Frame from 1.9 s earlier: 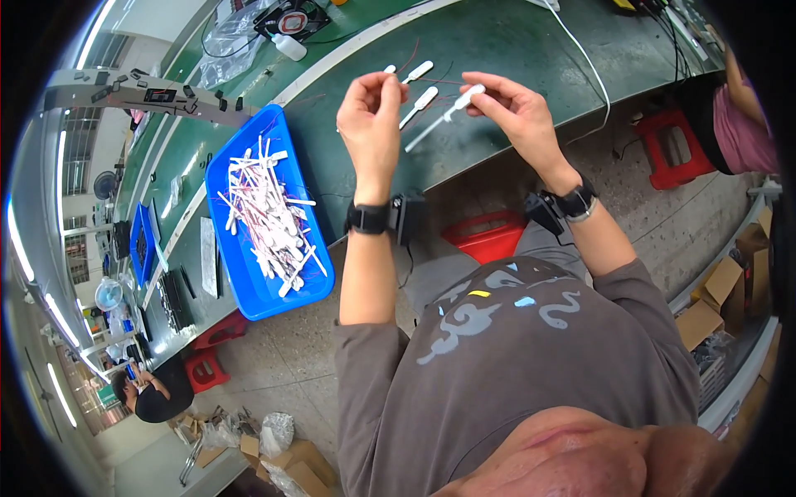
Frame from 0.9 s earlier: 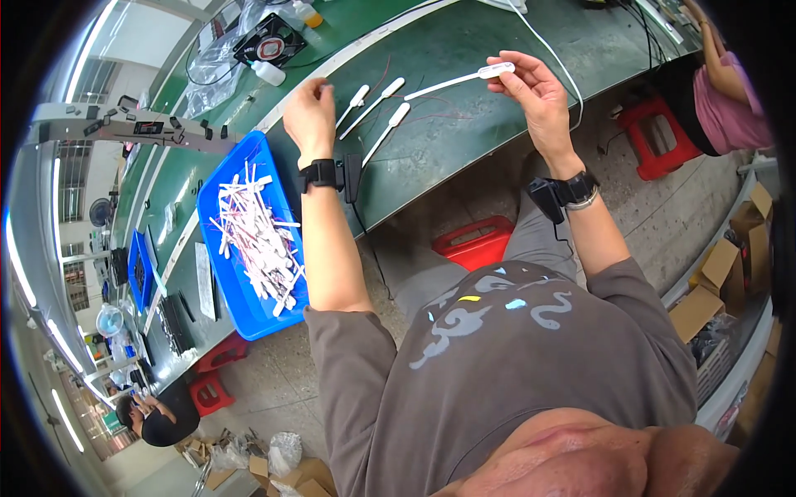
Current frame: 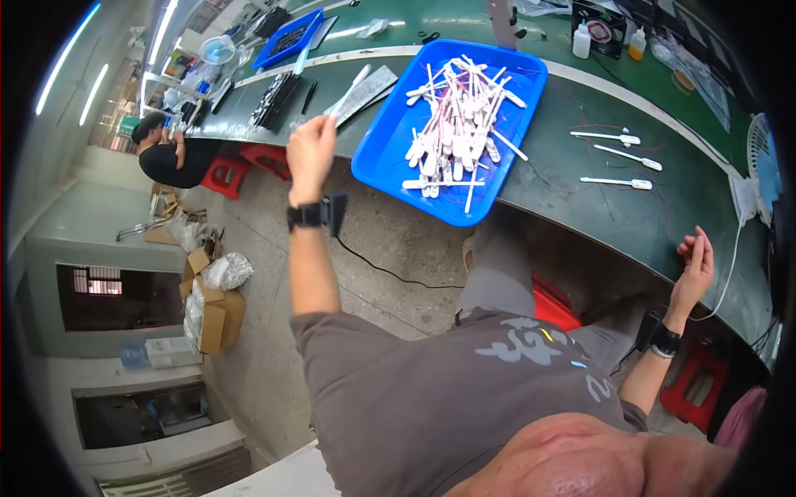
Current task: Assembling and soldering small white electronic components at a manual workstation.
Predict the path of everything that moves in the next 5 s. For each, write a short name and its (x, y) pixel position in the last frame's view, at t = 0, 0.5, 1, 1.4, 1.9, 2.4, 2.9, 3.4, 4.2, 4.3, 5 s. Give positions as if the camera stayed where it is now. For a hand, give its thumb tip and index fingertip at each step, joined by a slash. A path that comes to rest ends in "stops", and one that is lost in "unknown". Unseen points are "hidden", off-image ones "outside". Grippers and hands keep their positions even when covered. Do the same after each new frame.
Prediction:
white plastic stick component: (346, 94) (339, 78) (334, 66) stops
white plastic stick component: hidden hidden hidden (405, 181) (395, 116) (496, 150) (596, 203) (623, 216) (623, 213) stops
left hand: (339, 118)/(337, 120) (360, 73)/(358, 72) (417, 175)/(414, 173) (400, 184)/(397, 173) (373, 95)/(377, 92) (405, 73)/(397, 51) (589, 202)/(602, 189) (622, 216)/(630, 205) stops
right hand: (698, 239)/(696, 226) (692, 237)/(690, 226) (687, 236)/(685, 224) (689, 238)/(684, 226) (746, 297)/(744, 286) (766, 300)/(766, 291) unknown

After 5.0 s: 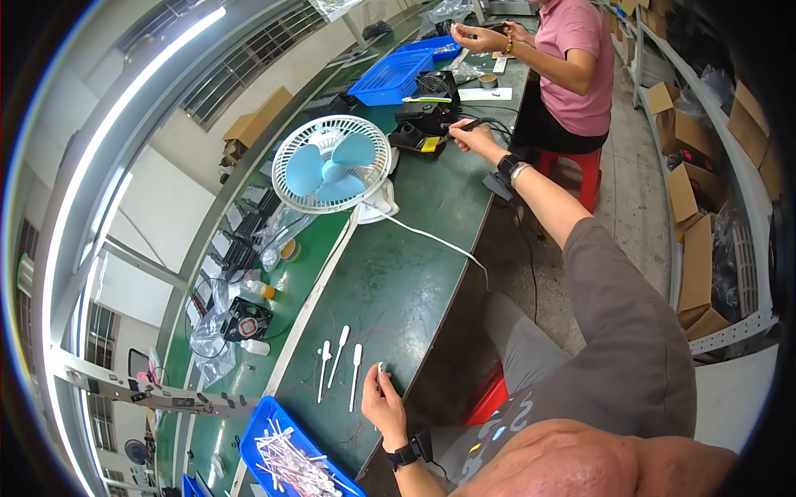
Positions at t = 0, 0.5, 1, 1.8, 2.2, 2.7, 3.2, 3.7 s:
black soldering iron: (461, 129) (465, 153) (441, 269) (422, 295) (420, 297) (420, 296) (428, 275) (429, 274)
left hand: (381, 376)/(376, 367) (393, 366)/(390, 358) (405, 353)/(395, 347) (407, 351)/(399, 347) (407, 351)/(398, 347) (407, 351)/(398, 347) (406, 351)/(398, 347) (365, 368)/(378, 363)
right hand: (446, 130)/(446, 131) (468, 149)/(467, 150) (445, 246)/(446, 256) (414, 280)/(425, 287) (412, 283)/(422, 289) (412, 284)/(423, 290) (429, 252)/(433, 263) (432, 252)/(431, 264)

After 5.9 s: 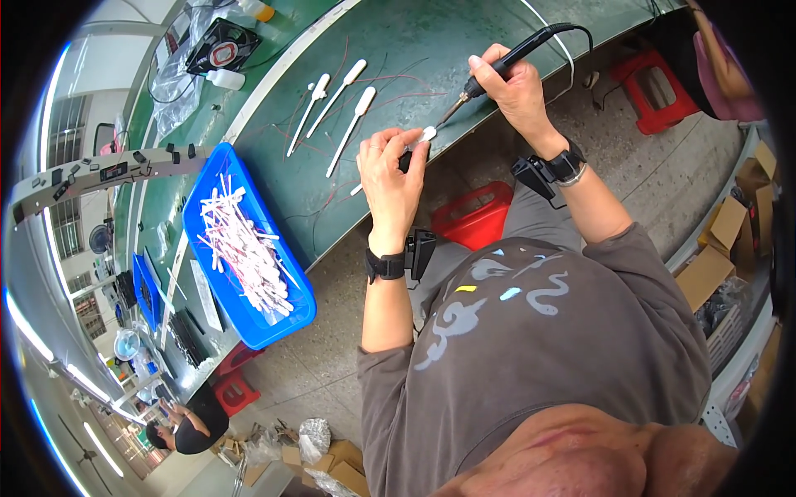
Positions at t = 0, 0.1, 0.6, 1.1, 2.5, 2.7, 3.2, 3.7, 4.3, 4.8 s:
white plastic stick component: hidden (400, 155) (400, 154) (370, 136) (364, 152) stops
black soldering iron: (483, 82) (483, 82) (489, 76) (506, 60) (519, 48) stops
right hand: (472, 63)/(481, 78) (471, 63)/(481, 78) (482, 57)/(488, 73) (513, 36)/(507, 48) (530, 26)/(516, 38) unknown

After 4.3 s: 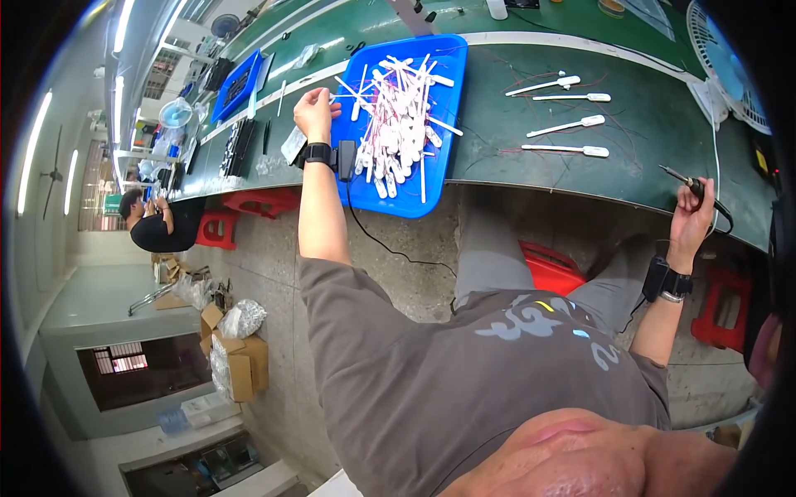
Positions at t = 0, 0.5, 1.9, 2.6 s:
white plastic stick component: hidden (375, 86) (400, 18) (597, 178)
black soldering iron: (694, 186) (695, 188) (692, 188) (677, 197)
left hand: (325, 86)/(327, 87) (374, 85)/(374, 82) (412, 27)/(406, 13) (611, 190)/(617, 177)
right hand: (711, 185)/(699, 179) (711, 184)/(699, 179) (705, 182)/(696, 181) (691, 185)/(682, 195)

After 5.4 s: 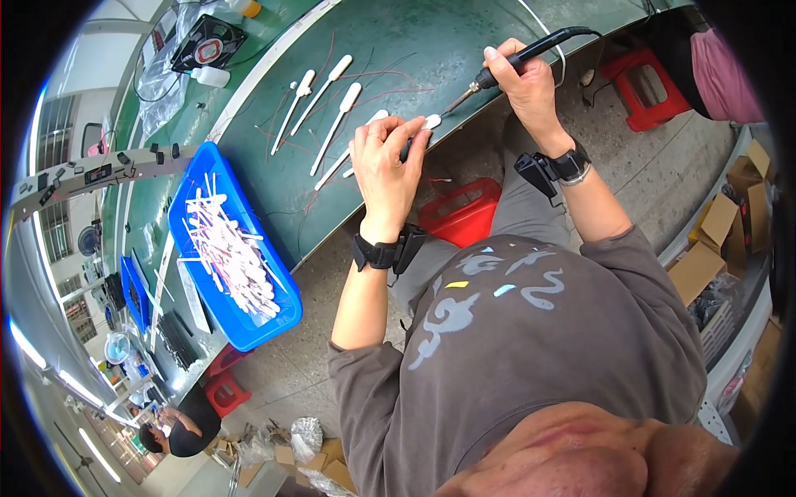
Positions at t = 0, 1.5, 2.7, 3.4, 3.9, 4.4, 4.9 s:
white plastic stick component: (398, 142) (365, 120) (344, 139) stops
white plastic stick component: hidden hidden hidden hidden (222, 248) (180, 248) (138, 248)
black soldering iron: (491, 76) (516, 61) (528, 51) (537, 45) stops
left hand: (425, 135)/(419, 123) (355, 108)/(370, 103) (236, 241)/(234, 242) (258, 241)/(247, 246) (223, 254)/(221, 255) (181, 262)/(182, 261) (149, 274)/(147, 275)
right hand: (485, 54)/(491, 69) (529, 38)/(522, 51) (543, 30)/(529, 41) stops

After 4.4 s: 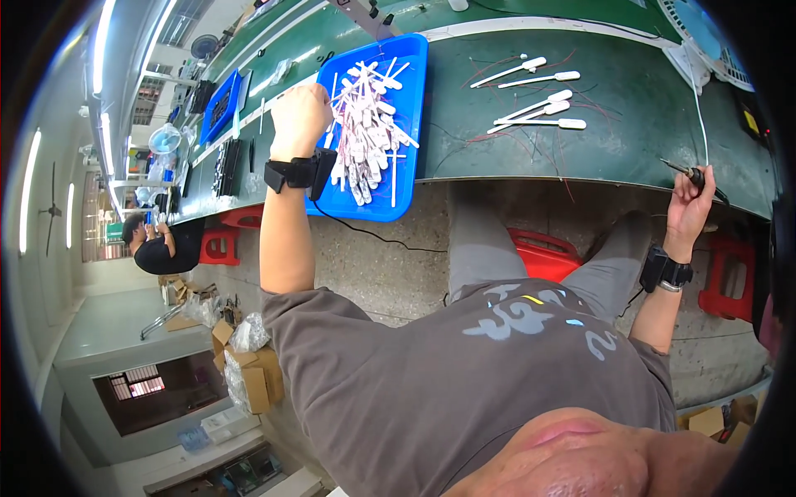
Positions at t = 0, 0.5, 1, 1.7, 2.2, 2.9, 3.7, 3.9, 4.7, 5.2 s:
white plastic stick component: (328, 89) (293, 59) (257, 74) (502, 100) (572, 146) (573, 149) (573, 150) (573, 150) (572, 150) hidden
black soldering iron: (694, 176) (693, 175) (693, 177) (690, 175) (677, 170) (663, 165) (660, 163) (661, 163) (667, 164) (661, 162)
left hand: (319, 101)/(318, 101) (285, 85)/(278, 85) (260, 78)/(266, 75) (504, 95)/(512, 93) (576, 148)/(581, 151) (599, 164)/(601, 155) unknown
right hand: (709, 170)/(697, 173) (708, 170)/(697, 171) (709, 172)/(696, 169) (706, 170)/(694, 170) (694, 161)/(683, 165) (675, 148)/(670, 165) (669, 145)/(667, 163) unknown

